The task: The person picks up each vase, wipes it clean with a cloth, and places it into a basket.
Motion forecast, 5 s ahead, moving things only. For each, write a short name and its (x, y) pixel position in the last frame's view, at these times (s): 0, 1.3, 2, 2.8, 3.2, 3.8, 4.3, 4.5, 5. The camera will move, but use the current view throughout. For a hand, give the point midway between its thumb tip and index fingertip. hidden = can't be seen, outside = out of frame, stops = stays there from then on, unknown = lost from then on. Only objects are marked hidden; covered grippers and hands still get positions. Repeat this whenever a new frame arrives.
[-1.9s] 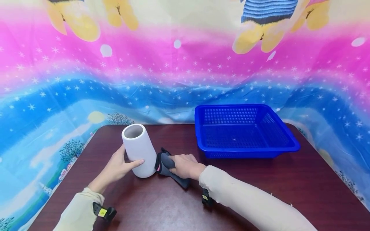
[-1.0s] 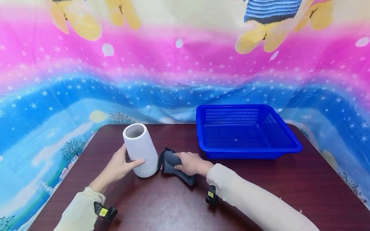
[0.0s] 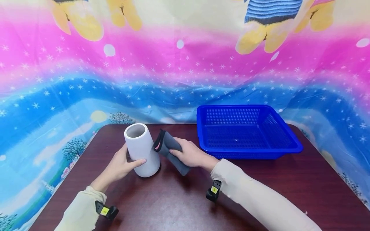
dark gray cloth: (172, 151) (157, 139) (157, 141) (159, 146) (159, 147) (162, 154) (162, 156) (164, 160) (166, 162)
right hand: (170, 148) (155, 132) (154, 137) (156, 144) (156, 146) (159, 152) (159, 155) (161, 158) (163, 161)

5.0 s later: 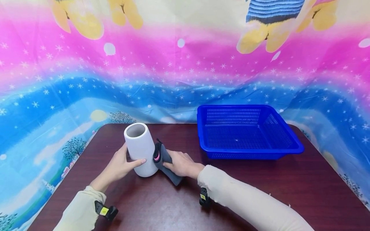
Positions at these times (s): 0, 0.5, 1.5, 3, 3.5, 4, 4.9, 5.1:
dark gray cloth: (166, 162) (168, 165) (170, 166) (175, 165) (174, 158) (173, 153) (167, 141) (164, 141)
right hand: (163, 161) (166, 163) (170, 165) (175, 161) (174, 152) (172, 147) (165, 135) (162, 134)

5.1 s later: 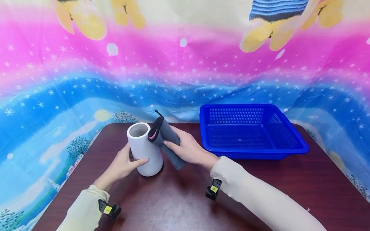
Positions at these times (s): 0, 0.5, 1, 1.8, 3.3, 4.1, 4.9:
dark gray cloth: (166, 141) (161, 139) (159, 140) (159, 143) (164, 154) (168, 162) (171, 165)
right hand: (164, 134) (158, 132) (155, 134) (156, 140) (161, 151) (165, 160) (170, 162)

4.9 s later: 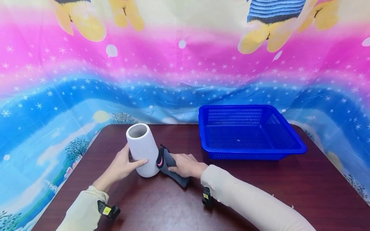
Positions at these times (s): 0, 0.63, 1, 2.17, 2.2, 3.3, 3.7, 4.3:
dark gray cloth: (170, 166) (172, 166) (173, 166) (177, 165) (177, 165) (174, 157) (173, 152) (168, 145)
right hand: (169, 163) (172, 164) (173, 164) (177, 163) (177, 163) (173, 151) (171, 147) (166, 138)

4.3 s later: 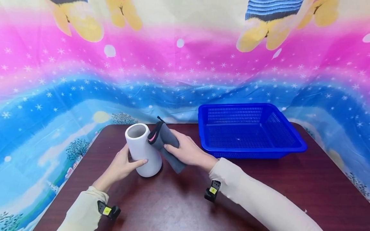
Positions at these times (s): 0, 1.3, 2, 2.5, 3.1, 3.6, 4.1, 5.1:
dark gray cloth: (167, 145) (157, 142) (158, 144) (160, 147) (161, 150) (163, 154) (163, 155) (169, 164)
right hand: (165, 138) (153, 137) (154, 141) (157, 147) (158, 150) (160, 154) (160, 154) (168, 164)

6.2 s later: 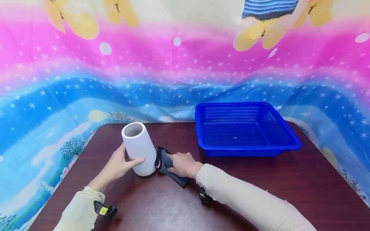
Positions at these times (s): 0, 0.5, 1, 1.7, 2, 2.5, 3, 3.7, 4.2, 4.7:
dark gray cloth: (168, 165) (168, 165) (168, 165) (167, 165) (167, 165) (167, 165) (168, 166) (170, 162) (167, 154) (163, 141)
right hand: (167, 164) (167, 164) (167, 164) (167, 164) (167, 164) (168, 163) (168, 163) (168, 158) (166, 151) (161, 139)

